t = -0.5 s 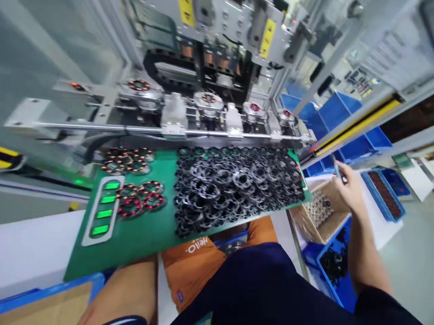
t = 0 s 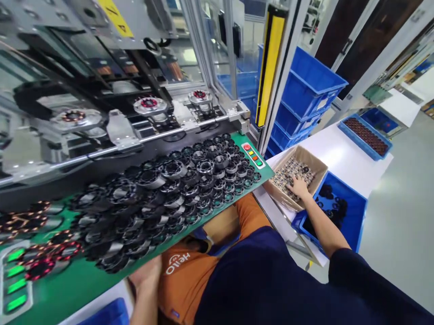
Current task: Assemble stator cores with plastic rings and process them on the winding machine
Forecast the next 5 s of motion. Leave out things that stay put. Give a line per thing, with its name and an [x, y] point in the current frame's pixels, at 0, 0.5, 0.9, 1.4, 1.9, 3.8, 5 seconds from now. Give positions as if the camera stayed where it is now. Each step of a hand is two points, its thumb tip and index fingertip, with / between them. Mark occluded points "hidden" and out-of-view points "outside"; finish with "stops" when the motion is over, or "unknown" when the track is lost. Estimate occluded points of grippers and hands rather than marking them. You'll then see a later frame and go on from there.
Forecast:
blue-handled cutters: [283, 167] [289, 185] stops
copper-wound stator: outside outside outside outside [56, 296] hidden hidden
copper-wound stator: [71, 117] [71, 117] [68, 119] [54, 107] [55, 302] hidden hidden
red-wound stator: [149, 105] [149, 105] [149, 105] [149, 105] [149, 105] outside hidden
red-wound stator: [199, 95] [199, 95] [199, 95] [199, 95] [199, 95] [173, 89] hidden
right hand: [287, 185]/[290, 180] [219, 129]/[212, 117] [67, 131]/[75, 120] [40, 119]/[52, 112] [58, 305]/[93, 290] [151, 153]/[157, 142] [119, 206]/[105, 185]

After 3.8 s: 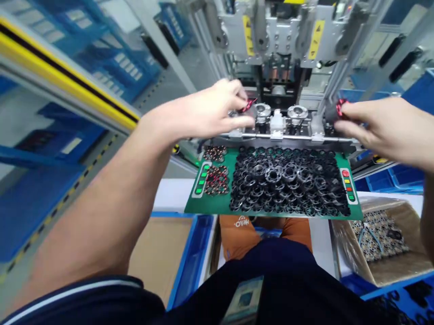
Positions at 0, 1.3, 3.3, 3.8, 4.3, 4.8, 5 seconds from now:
stator core with black plastic rings: hidden [260, 171] hidden [171, 157] [219, 101] [223, 100] [225, 101]
stator core with black plastic rings: hidden [276, 172] [368, 215] [361, 147] [266, 103] stops
left hand: [254, 125]/[242, 126] [263, 176]/[267, 158] unknown
right hand: [287, 148]/[291, 140] [268, 179]/[266, 161] [356, 212]/[365, 205] [355, 158]/[365, 139] [263, 111]/[262, 99] [265, 114]/[262, 102] [263, 115]/[261, 103]

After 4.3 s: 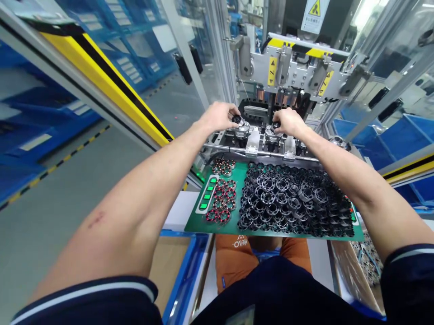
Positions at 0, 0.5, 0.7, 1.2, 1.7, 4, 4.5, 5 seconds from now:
stator core with black plastic rings: [237, 120] [238, 119] [240, 120] [243, 126] [241, 128] [241, 126] [241, 126] hidden
stator core with black plastic rings: hidden hidden hidden hidden hidden [182, 221] [187, 228] [273, 140]
stator core with black plastic rings: hidden hidden hidden hidden hidden [376, 239] [364, 233] [356, 149]
left hand: [240, 126]/[238, 116] [244, 125]/[241, 116] [246, 126]/[241, 118] [245, 139]/[241, 116] [246, 136]/[244, 122] [184, 235]/[184, 209] [180, 243]/[182, 215] [277, 148]/[268, 130]
right hand: [273, 132]/[274, 122] [274, 135]/[272, 124] [272, 135]/[272, 124] [271, 133]/[272, 125] [275, 144]/[270, 126] [367, 235]/[374, 230] [356, 231]/[362, 226] [353, 156]/[351, 144]

